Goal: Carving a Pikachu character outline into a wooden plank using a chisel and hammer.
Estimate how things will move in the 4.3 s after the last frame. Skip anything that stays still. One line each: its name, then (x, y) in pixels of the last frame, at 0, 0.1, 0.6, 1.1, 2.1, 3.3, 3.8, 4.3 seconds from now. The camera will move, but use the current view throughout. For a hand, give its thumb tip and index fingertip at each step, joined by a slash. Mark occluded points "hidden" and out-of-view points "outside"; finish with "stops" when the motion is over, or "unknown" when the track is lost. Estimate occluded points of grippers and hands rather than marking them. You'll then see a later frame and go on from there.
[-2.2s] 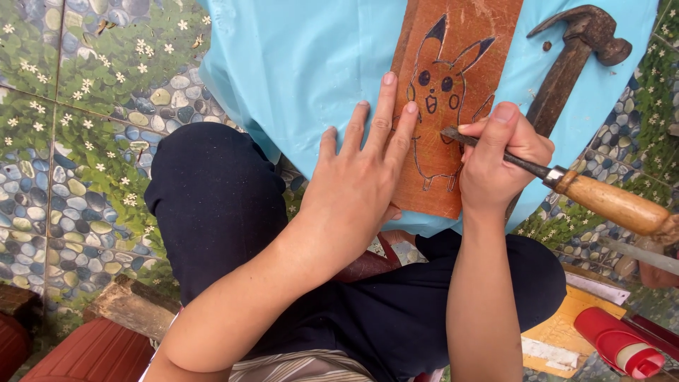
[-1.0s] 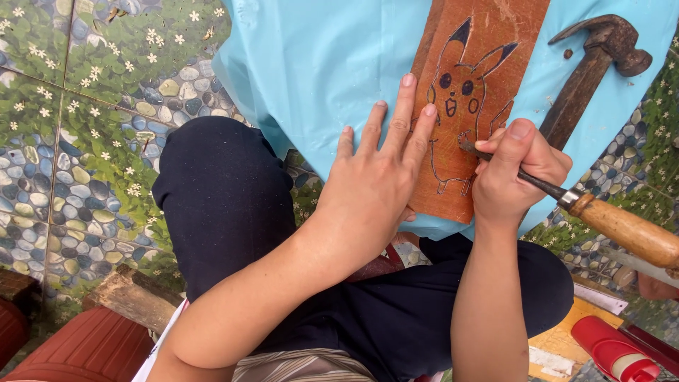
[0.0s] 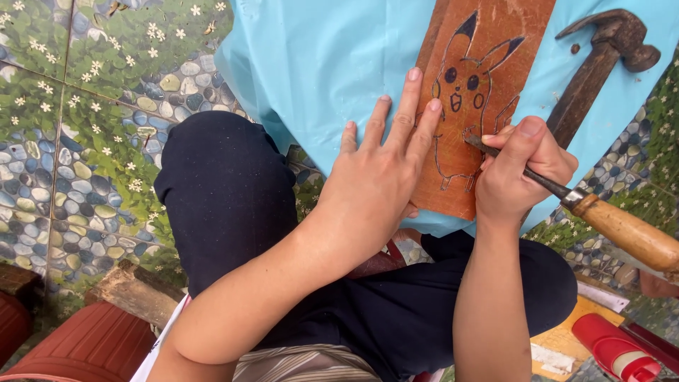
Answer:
chisel with wooden handle: (578, 202) (580, 202) (587, 199) (592, 197) stops
right hand: (535, 121)/(490, 143) (539, 122)/(492, 145) (554, 122)/(495, 148) (559, 123)/(499, 147) (554, 119)/(498, 145) (540, 120)/(489, 145) (545, 120)/(494, 147) (556, 121)/(498, 147)

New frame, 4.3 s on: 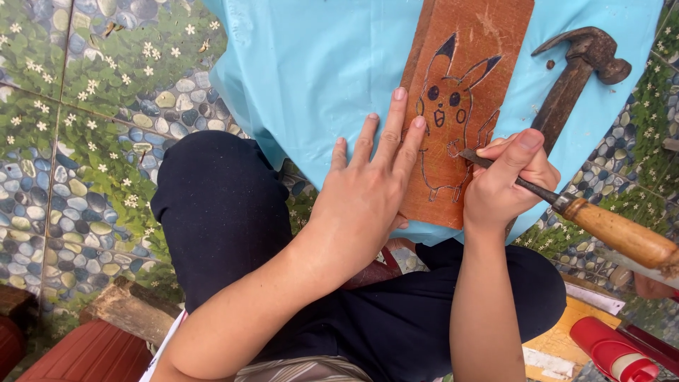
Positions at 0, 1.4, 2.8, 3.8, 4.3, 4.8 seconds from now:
chisel with wooden handle: (569, 207) (567, 191) (567, 188) (512, 191) (520, 183) (511, 181)
wooden plank with Pikachu drawing: (458, 108) (459, 95) (452, 99) (458, 87) stops
left hand: (401, 225)/(412, 116) (400, 217)/(413, 112) (386, 210)/(374, 117) (368, 193)/(372, 138) stops
right hand: (532, 138)/(481, 161) (509, 123)/(472, 147) (514, 122)/(477, 148) (454, 114)/(434, 134) (461, 115)/(435, 138) (451, 112)/(429, 135)

